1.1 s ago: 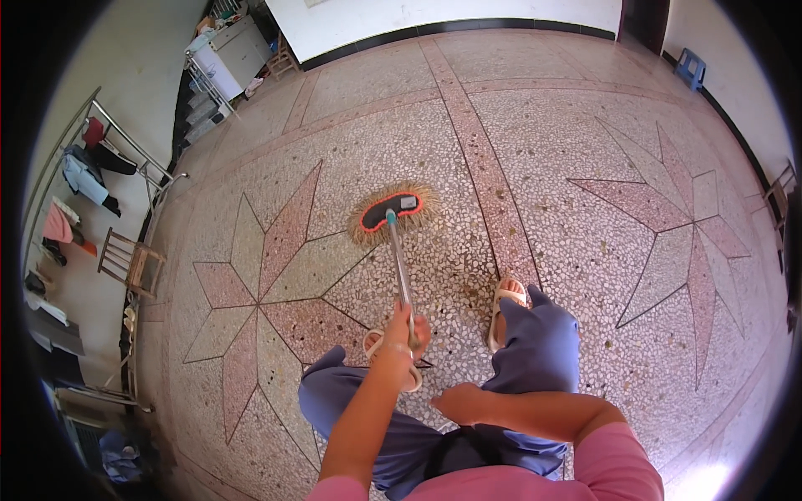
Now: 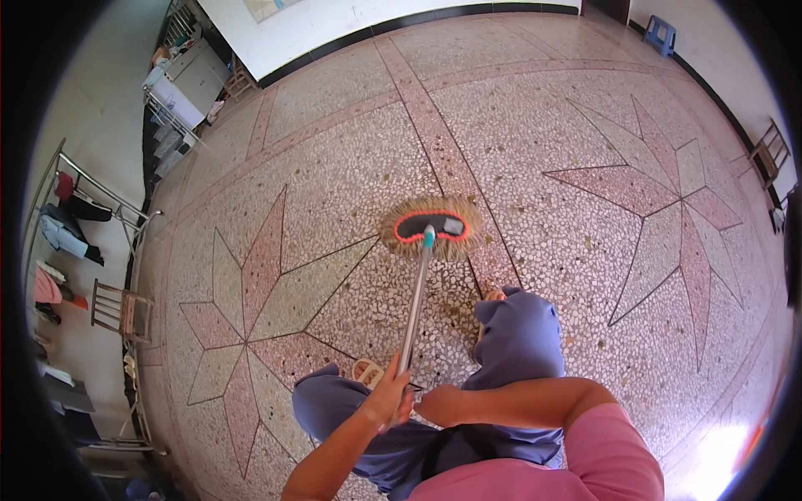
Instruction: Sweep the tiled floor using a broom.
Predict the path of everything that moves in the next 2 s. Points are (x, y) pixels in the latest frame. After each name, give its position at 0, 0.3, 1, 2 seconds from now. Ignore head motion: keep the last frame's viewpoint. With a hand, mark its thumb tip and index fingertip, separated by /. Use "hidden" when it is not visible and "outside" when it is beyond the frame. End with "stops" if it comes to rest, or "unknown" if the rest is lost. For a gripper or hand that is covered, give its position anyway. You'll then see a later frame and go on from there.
mop-style broom with metal handle: (425, 257) (445, 257) (478, 265) (562, 252)
left hand: (410, 375)/(403, 354) (399, 362)/(404, 345) (397, 394)/(395, 369) (463, 303)/(470, 286)

